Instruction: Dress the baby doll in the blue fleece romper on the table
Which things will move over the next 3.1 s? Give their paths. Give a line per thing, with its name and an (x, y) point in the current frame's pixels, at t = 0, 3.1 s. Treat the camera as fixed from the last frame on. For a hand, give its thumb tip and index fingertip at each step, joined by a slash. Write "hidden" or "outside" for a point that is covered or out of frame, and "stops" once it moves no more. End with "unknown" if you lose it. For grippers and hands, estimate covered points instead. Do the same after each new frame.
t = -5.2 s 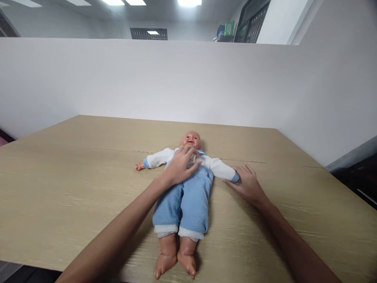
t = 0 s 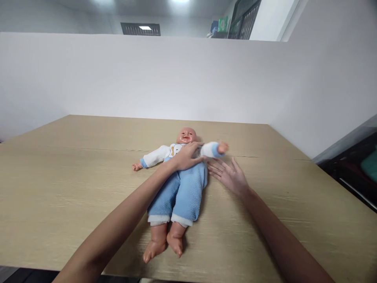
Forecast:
baby doll in white top: (183, 169) outside
blue fleece romper: (180, 190) outside
left hand: (206, 157)/(206, 145) outside
right hand: (229, 157)/(214, 158) outside

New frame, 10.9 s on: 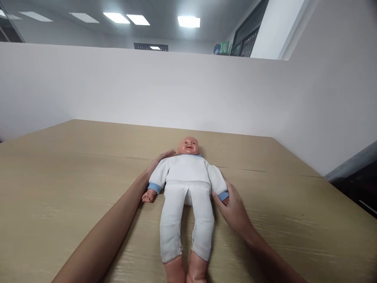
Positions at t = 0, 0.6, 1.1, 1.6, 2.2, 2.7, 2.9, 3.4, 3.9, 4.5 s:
blue fleece romper: hidden outside outside outside hidden hidden outside (189, 199) (201, 179) (200, 190)
left hand: (172, 151)/(177, 151) (175, 161)/(175, 156) (170, 266)/(170, 233) outside unknown
right hand: (215, 191)/(219, 180) (216, 189)/(222, 178) outside unknown

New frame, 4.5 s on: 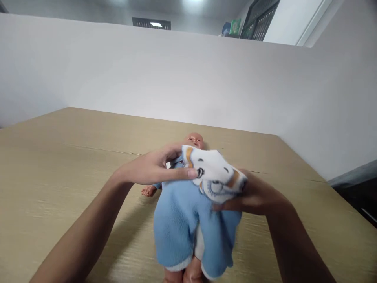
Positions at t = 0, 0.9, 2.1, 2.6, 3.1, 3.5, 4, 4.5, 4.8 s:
blue fleece romper: (199, 211) (209, 203) (209, 198) (205, 179) (205, 204) (186, 280) (182, 233) (175, 279) (173, 279)
left hand: (194, 179)/(202, 163) (187, 171)/(198, 164) (176, 219)/(180, 194) (188, 187)/(189, 184) (192, 212)/(196, 196) (175, 275)/(178, 248) (168, 228)/(173, 209) (159, 278)/(166, 251) (158, 276)/(165, 254)
right hand: (213, 212)/(207, 192) (215, 200)/(197, 185) unknown

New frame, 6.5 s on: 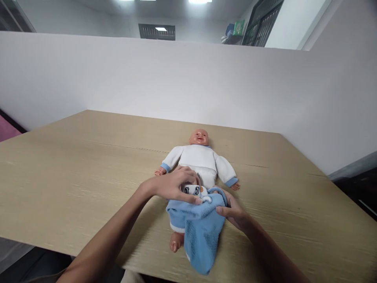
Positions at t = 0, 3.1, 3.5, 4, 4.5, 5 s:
blue fleece romper: (199, 220) (204, 205) (202, 227) (206, 233) (206, 219) (203, 210)
left hand: (200, 202)/(199, 193) (203, 211)/(212, 208) (203, 222)/(212, 210) (203, 232)/(212, 205) (206, 225)/(212, 203) (194, 225)/(198, 200)
right hand: (216, 211)/(210, 197) (220, 206)/(217, 201) (204, 241)/(212, 234) (216, 250)/(223, 240) (218, 231)/(225, 216) (221, 225)/(221, 213)

